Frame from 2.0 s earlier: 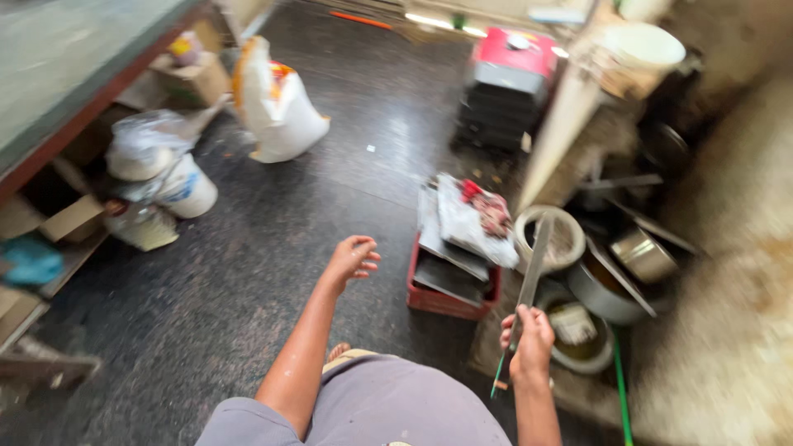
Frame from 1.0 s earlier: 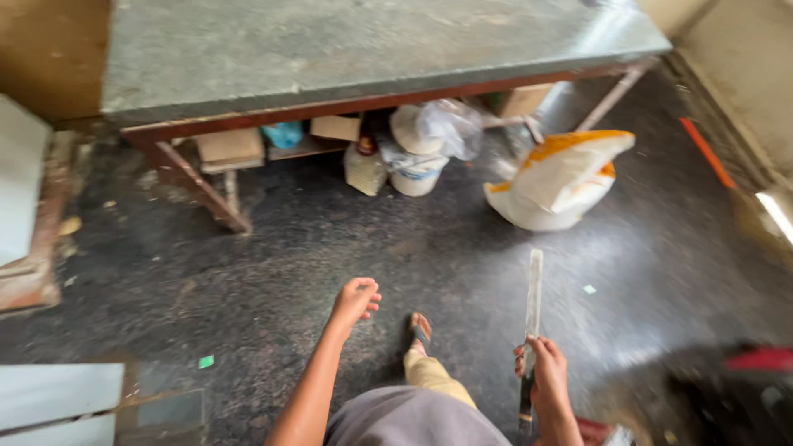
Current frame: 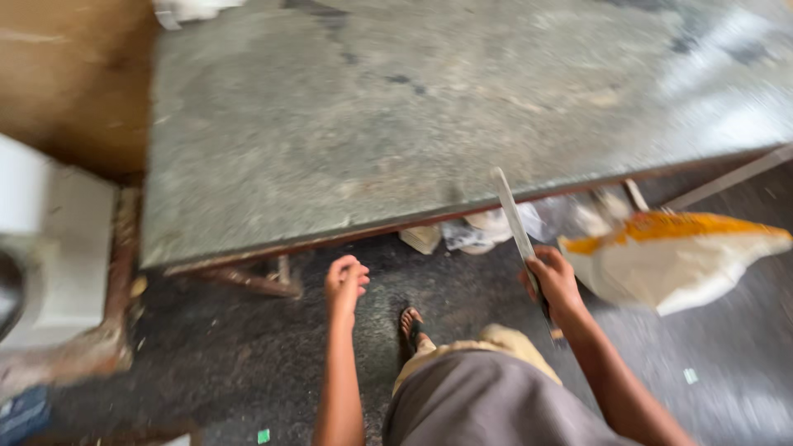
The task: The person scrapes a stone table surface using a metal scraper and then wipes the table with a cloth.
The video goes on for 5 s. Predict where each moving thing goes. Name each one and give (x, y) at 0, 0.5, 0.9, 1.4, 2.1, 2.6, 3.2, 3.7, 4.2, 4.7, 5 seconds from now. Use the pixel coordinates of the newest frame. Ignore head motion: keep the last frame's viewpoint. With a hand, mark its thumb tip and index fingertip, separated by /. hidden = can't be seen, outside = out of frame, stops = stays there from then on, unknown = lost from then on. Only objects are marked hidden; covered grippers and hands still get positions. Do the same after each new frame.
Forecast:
long metal scraper knife with green handle: (520, 238) (587, 183) (618, 168) (627, 160) (636, 156) (608, 167) (605, 164) (725, 188) outside outside outside
left hand: (356, 264)/(356, 260) (373, 228)/(350, 222) (367, 232)/(332, 236) (416, 210)/(386, 208) (423, 210)/(386, 200) (422, 209)/(390, 201) (424, 212)/(389, 202) (430, 217)/(393, 209) (403, 238)/(375, 237) (402, 234)/(374, 232) (413, 225)/(387, 219)
right hand: (530, 259)/(529, 252) (593, 213)/(599, 196) (621, 197)/(628, 180) (629, 189)/(637, 173) (634, 184)/(641, 170) (616, 195)/(619, 176) (612, 193)/(610, 195) (715, 213)/(730, 199) outside outside outside

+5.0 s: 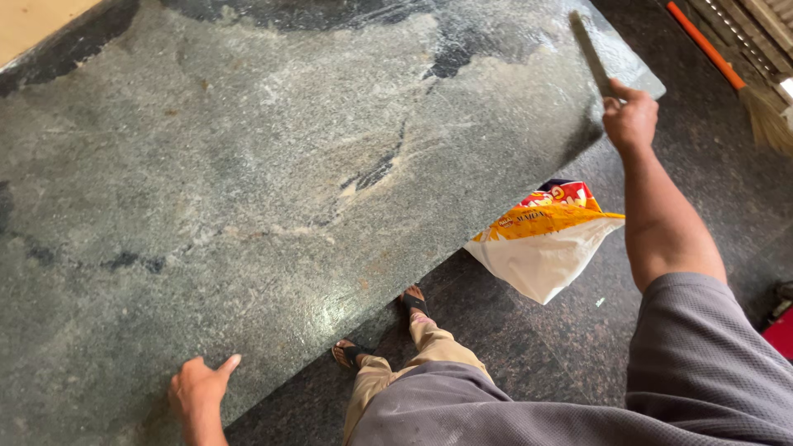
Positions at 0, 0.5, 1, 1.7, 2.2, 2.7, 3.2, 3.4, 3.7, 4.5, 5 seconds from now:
long metal scraper knife with green handle: (598, 72) (505, 108) (579, 94) (440, 131) (550, 130) (437, 208) (368, 267) (531, 173) (380, 185) (574, 61) (390, 91)
left hand: (237, 361)/(204, 366) (241, 350)/(206, 369) (244, 360)/(211, 384) (259, 357)/(226, 377) (254, 371)/(223, 392) (252, 363)/(224, 382) (247, 372)/(224, 401) (252, 370)/(220, 391) (248, 370)/(222, 389) (233, 375)/(206, 403) (253, 375)/(229, 400)
right hand: (606, 103)/(611, 84) (531, 137)/(527, 120) (583, 121)/(591, 98) (461, 170)/(467, 170) (555, 170)/(552, 145) (463, 240)/(453, 231) (412, 292)/(393, 280) (528, 205)/(527, 183) (400, 227)/(402, 218) (568, 93)/(572, 80) (409, 116)/(406, 103)

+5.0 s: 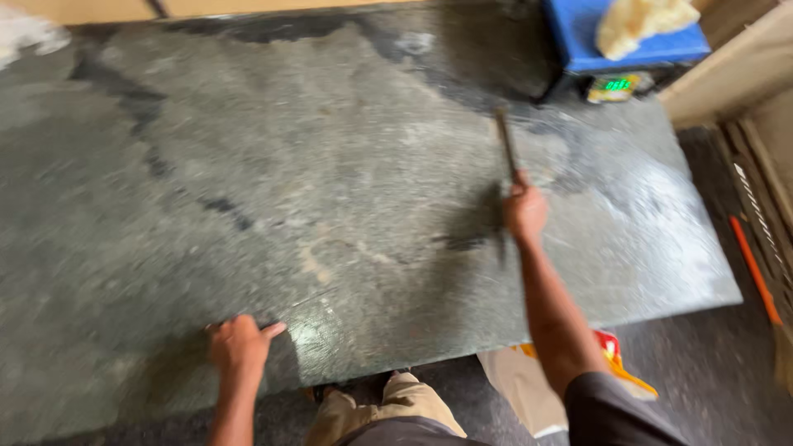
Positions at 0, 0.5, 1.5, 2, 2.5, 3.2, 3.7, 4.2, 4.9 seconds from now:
long metal scraper knife with green handle: (512, 161) (483, 145) outside (140, 227) (481, 338) (414, 317) (446, 319) (418, 288) (532, 285)
left hand: (281, 327)/(245, 338) (142, 329)/(135, 323) outside outside (52, 291)/(1, 272) (59, 275)/outside (66, 276)/(2, 246) (61, 295)/outside (16, 324)/outside
right hand: (518, 187)/(518, 177) (478, 169)/(489, 157) outside (154, 259)/(162, 228) (468, 365)/(485, 355) (420, 353)/(424, 334) (445, 350)/(457, 329) (407, 324)/(410, 327) (517, 317)/(523, 296)

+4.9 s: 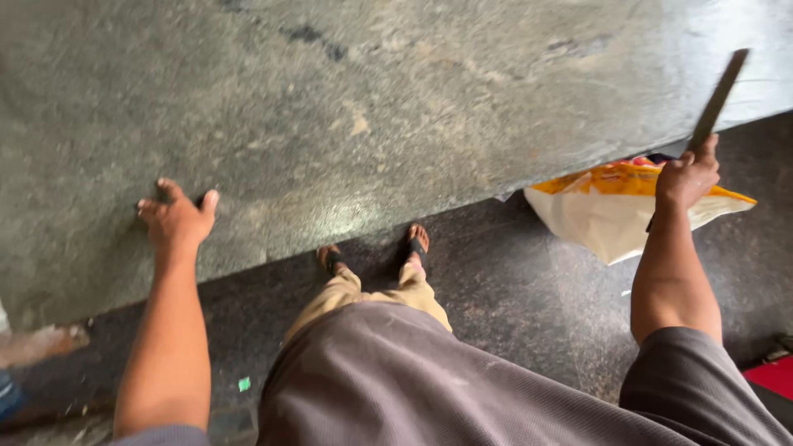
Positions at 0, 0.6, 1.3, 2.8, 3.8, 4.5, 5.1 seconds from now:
long metal scraper knife with green handle: (711, 114) (371, 174) (385, 238) (445, 146) (205, 216) (340, 121) (401, 101)
left hand: (216, 195)/(157, 177) (256, 181)/(213, 162) (194, 243)/(155, 219) (177, 234)/(149, 223) (97, 259)/(81, 232) (102, 261)/(44, 214) (100, 242)/(36, 193)
right hand: (687, 154)/(696, 131) (384, 227)/(383, 192) (389, 285)/(401, 263) (462, 190)/(459, 174) (225, 260)/(223, 235) (343, 164)/(350, 153) (392, 129)/(396, 116)

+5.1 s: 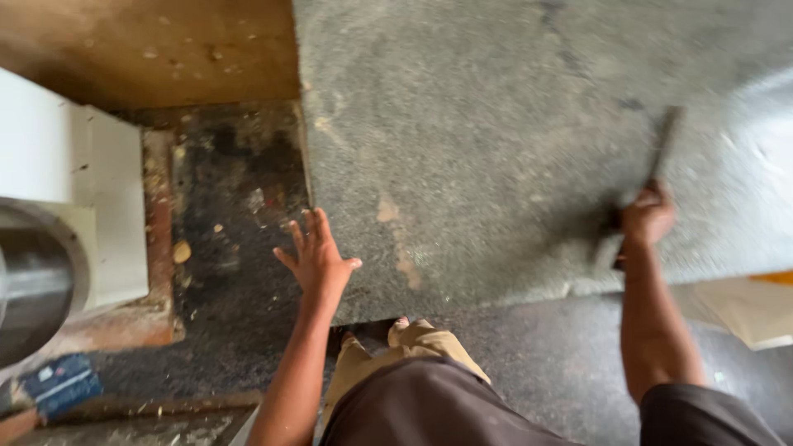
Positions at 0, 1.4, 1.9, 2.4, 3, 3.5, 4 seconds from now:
long metal scraper knife with green handle: (659, 161) (485, 242) (488, 257) (422, 289) (388, 281) (426, 300) (312, 184)
left hand: (358, 260)/(313, 208) (373, 259)/(332, 207) (294, 243)/(278, 207) (215, 240)/(214, 216) (210, 242)/(217, 220) (201, 250)/(209, 228) (195, 251)/(203, 229)
right hand: (643, 184)/(644, 172) (518, 270)/(514, 248) (477, 299)/(495, 283) (396, 311)/(427, 303) (354, 295)/(381, 294) (397, 308)/(412, 300) (318, 239)/(330, 200)

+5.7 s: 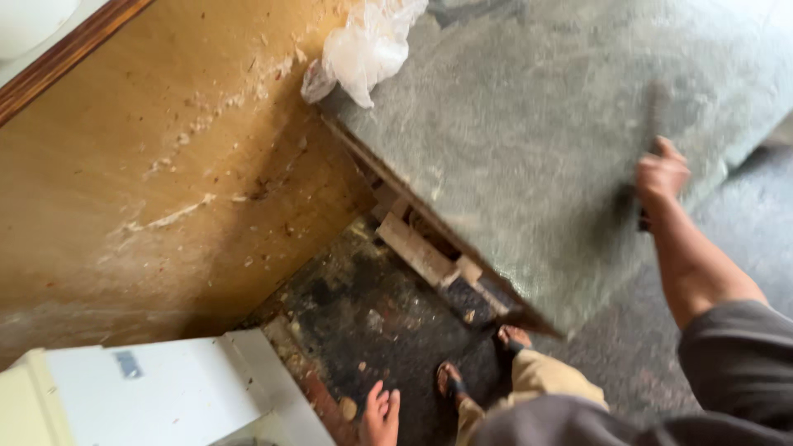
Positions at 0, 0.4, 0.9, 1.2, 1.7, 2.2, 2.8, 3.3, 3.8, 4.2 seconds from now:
long metal scraper knife with green handle: (652, 134) (533, 61) (338, 252) (309, 330) (310, 431) (262, 432) (220, 68) (239, 67) (259, 67) (259, 67)
left hand: (398, 384)/(379, 374) (429, 363)/(411, 357) (416, 332)/(398, 320) (358, 347)/(386, 339) outside outside (204, 76)/(182, 75) (269, 30)/(260, 30) (227, 204)/(218, 200) (201, 435)/(187, 437)
right hand: (653, 151)/(660, 127) (541, 89)/(547, 90) (361, 276)/(356, 242) (341, 329)/(340, 328) (224, 286)/(225, 291) (340, 262)/(339, 257) (434, 257)/(428, 251) (464, 283)/(461, 274) (441, 266)/(433, 257) (433, 291)/(427, 284)

